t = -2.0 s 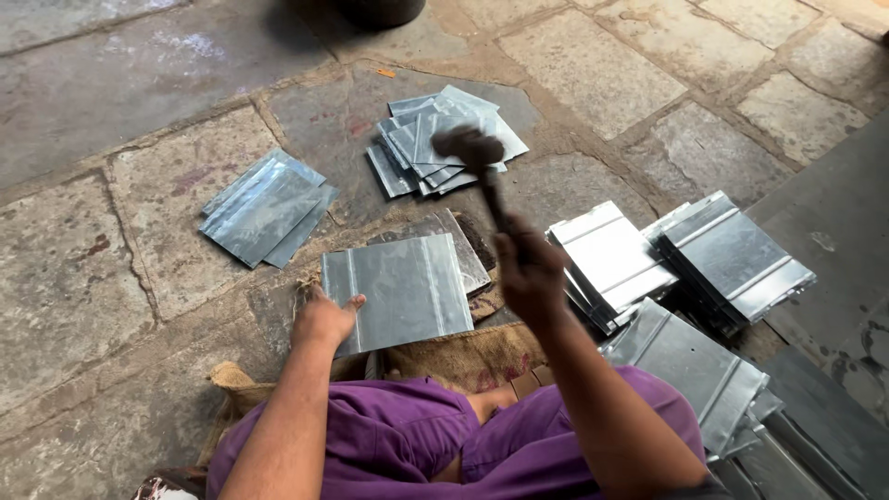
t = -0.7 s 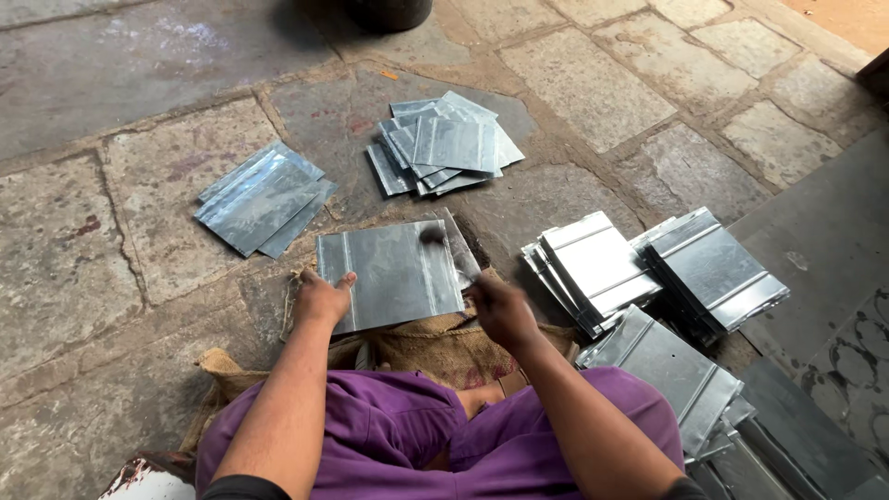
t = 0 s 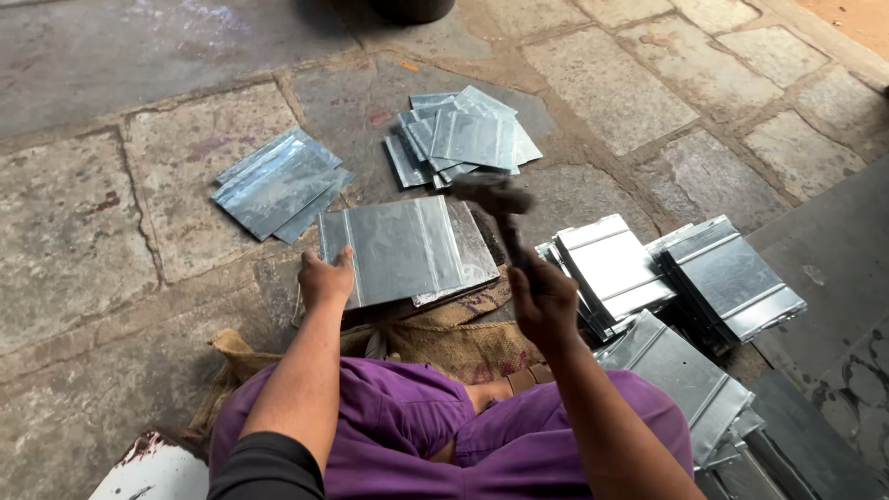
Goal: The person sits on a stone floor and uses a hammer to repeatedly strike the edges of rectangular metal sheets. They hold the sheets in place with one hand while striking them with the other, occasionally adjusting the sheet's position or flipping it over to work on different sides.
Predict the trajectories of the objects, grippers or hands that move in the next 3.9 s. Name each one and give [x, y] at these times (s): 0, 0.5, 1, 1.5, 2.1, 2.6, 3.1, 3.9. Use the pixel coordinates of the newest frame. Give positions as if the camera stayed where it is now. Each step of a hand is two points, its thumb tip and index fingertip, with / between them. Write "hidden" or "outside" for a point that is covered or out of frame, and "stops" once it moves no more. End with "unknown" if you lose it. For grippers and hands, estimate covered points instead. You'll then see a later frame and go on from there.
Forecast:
ball-peen hammer: [507, 229] [499, 245] [518, 232] [494, 249] [495, 272] [506, 255] [496, 257] [492, 251]
right hand: [509, 275]/[507, 265] [505, 284]/[503, 278] [525, 273]/[519, 270] [511, 280]/[512, 275] [513, 289]/[512, 297] [511, 278]/[511, 288] [503, 277]/[502, 283] [505, 274]/[502, 280]

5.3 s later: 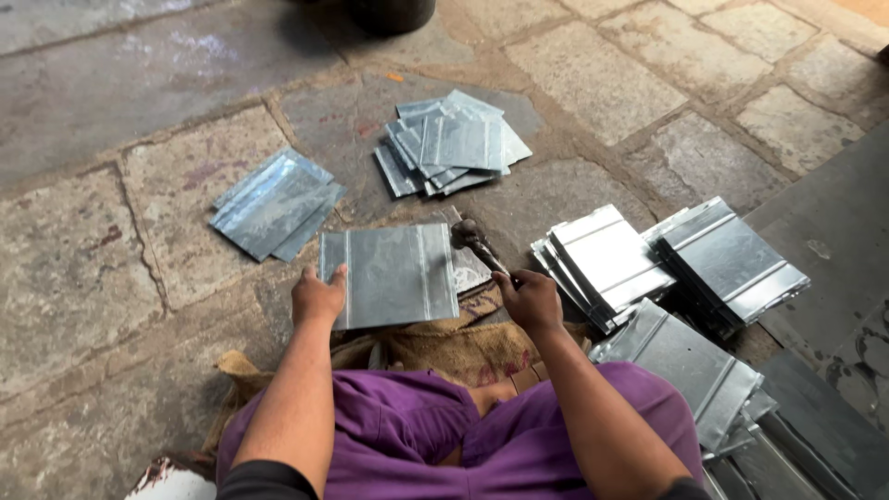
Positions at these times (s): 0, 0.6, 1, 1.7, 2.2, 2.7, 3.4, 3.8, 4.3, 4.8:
ball-peen hammer: [483, 253] [480, 242] [493, 251] [492, 276] stops
ridged metal sheet: [389, 275] [393, 281] [361, 263] [470, 144] stops
ridged metal sheet with small hole: [682, 367] [682, 367] [682, 367] [682, 367] [682, 367] [686, 363] [689, 366] [688, 366] [666, 361] [663, 362]
left hand: [346, 264]/[312, 266] [347, 275]/[313, 271] [291, 252]/[298, 257] [401, 237]/[389, 230] [359, 276]/[350, 277] [358, 278]/[348, 277] [369, 276]/[356, 274] stops
right hand: [497, 273]/[504, 277] [488, 267]/[490, 270] [485, 273]/[488, 264] [507, 263]/[521, 246] [651, 245]/[648, 253] [643, 290]/[650, 289] [636, 306]/[646, 284] [647, 297]/[672, 278] [750, 353]/[768, 350] [748, 341]/[766, 335]

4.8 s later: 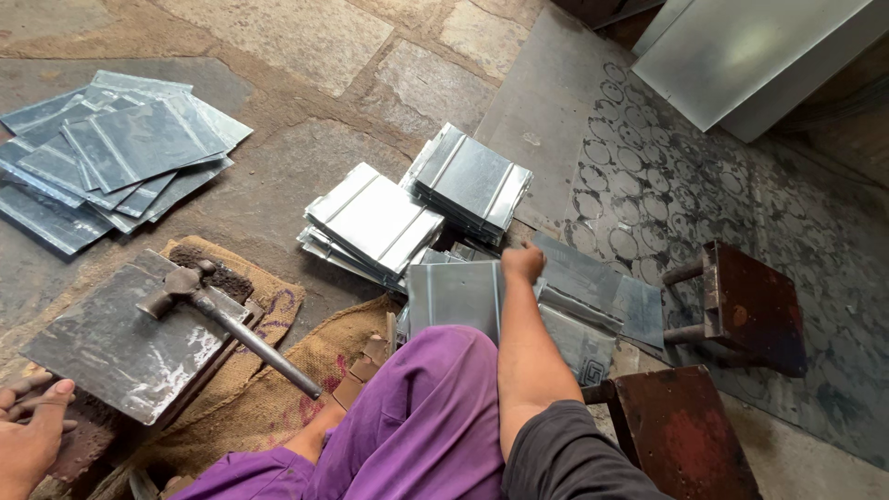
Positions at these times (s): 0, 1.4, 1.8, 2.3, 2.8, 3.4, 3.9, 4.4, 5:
ball-peen hammer: [225, 322] [225, 322] [240, 323] [253, 323] [248, 313] [265, 254] [204, 321] [206, 331] [115, 393]
ridged metal sheet with small hole: [458, 299] [27, 364] outside [12, 434] [6, 436] [4, 434] outside [83, 399] [38, 418]
left hand: [69, 373]/[49, 378] [63, 354]/[173, 354] outside/[7, 393] outside outside outside outside [86, 379]/[13, 388] [43, 379]/outside
right hand: [512, 247]/[522, 236] [311, 177]/[322, 124] [117, 431]/[64, 422] [257, 335]/[262, 297] [262, 332]/[260, 302] [284, 299]/[285, 292] [252, 334]/[255, 327] [228, 354]/[240, 338] [212, 314]/[70, 368]

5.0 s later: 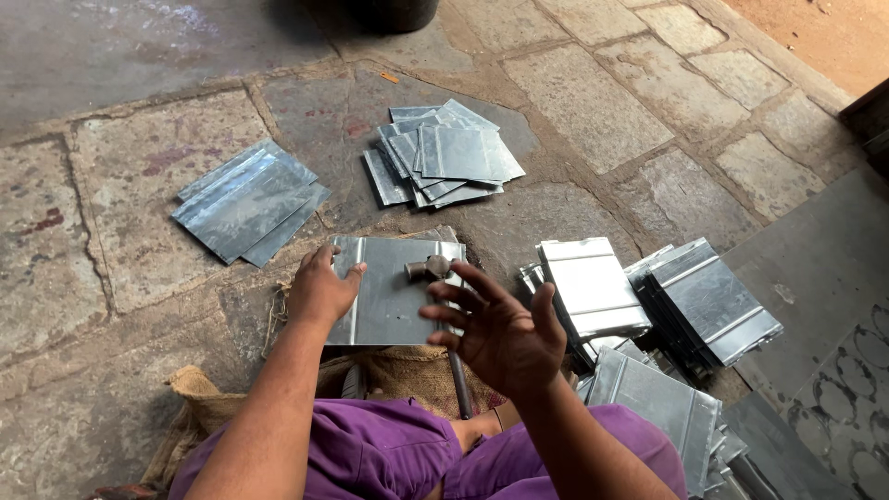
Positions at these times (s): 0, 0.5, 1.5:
right hand: [549, 282]/[456, 270] [519, 279]/[445, 276] [631, 354]/[471, 329]

